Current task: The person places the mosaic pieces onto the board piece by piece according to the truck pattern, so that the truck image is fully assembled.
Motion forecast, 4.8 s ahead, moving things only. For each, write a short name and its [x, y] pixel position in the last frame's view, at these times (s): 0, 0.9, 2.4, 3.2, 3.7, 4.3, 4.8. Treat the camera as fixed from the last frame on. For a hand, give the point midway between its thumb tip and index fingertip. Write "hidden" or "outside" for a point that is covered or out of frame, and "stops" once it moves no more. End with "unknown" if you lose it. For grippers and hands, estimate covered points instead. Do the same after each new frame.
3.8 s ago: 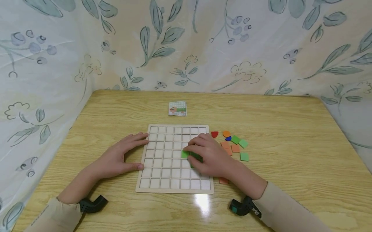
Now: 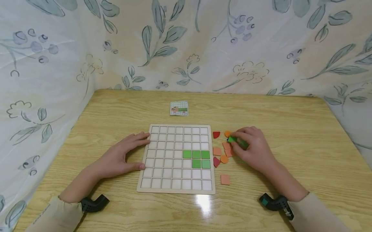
green square tile: [232, 139] [212, 148] [187, 164] stops
right hand: [233, 141] [214, 149] [186, 166] [186, 165] [189, 163] [200, 159] [207, 157]

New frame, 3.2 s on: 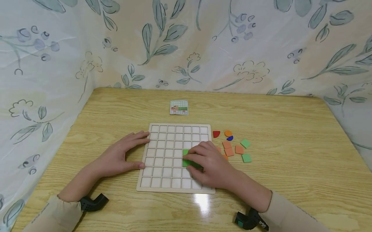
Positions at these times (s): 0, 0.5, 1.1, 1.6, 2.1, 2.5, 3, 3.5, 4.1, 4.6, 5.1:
light green square tile: [246, 158] [246, 158] [246, 158] [246, 158] [246, 158] [246, 158] [246, 158] [246, 158] [246, 158] [244, 157] [237, 156]
right hand: [186, 164] [189, 162] [200, 158] [207, 156] [223, 154] [236, 155] [246, 158] [247, 160] [247, 161] [245, 160] [237, 158]

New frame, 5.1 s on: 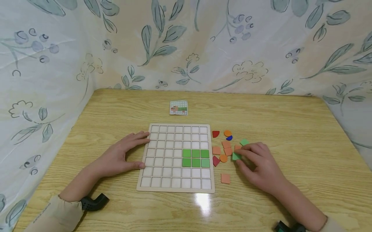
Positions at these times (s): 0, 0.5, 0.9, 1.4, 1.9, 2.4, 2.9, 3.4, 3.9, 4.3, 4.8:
light green square tile: [236, 156] [228, 156] [222, 156] [214, 156] [207, 156] [197, 157] [188, 158] [182, 161] [179, 161] stops
right hand: [236, 157] [229, 158] [222, 158] [214, 157] [208, 158] [197, 159] [189, 160] [182, 162] [179, 162] stops

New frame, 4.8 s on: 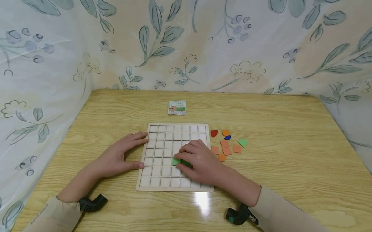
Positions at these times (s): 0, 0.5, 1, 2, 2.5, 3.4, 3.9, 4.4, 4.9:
right hand: [176, 163] [177, 163] [187, 160] [203, 154] [216, 151] [244, 146] [252, 146] [248, 145] [245, 144]

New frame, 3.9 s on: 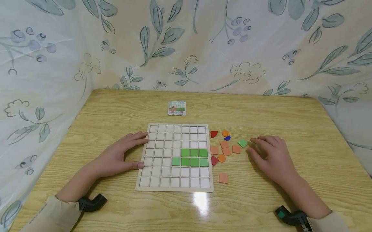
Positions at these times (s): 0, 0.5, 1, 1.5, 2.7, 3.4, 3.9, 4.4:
light green square tile: [242, 143] [242, 143] [242, 142] [242, 142] [215, 143] [199, 147] [188, 151] [179, 153]
right hand: [252, 147] [248, 145] [245, 145] [245, 145] [217, 146] [201, 149] [191, 152] [180, 154]

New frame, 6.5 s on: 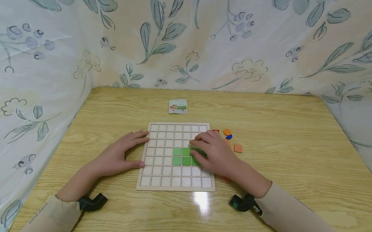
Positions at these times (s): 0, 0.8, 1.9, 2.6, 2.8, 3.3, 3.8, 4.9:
orange square tile: hidden hidden [228, 150] [234, 156] [234, 156] [233, 155] [233, 154] [225, 153]
right hand: [191, 149] [204, 146] [228, 152] [234, 158] [233, 158] [233, 157] [233, 157] [224, 155]

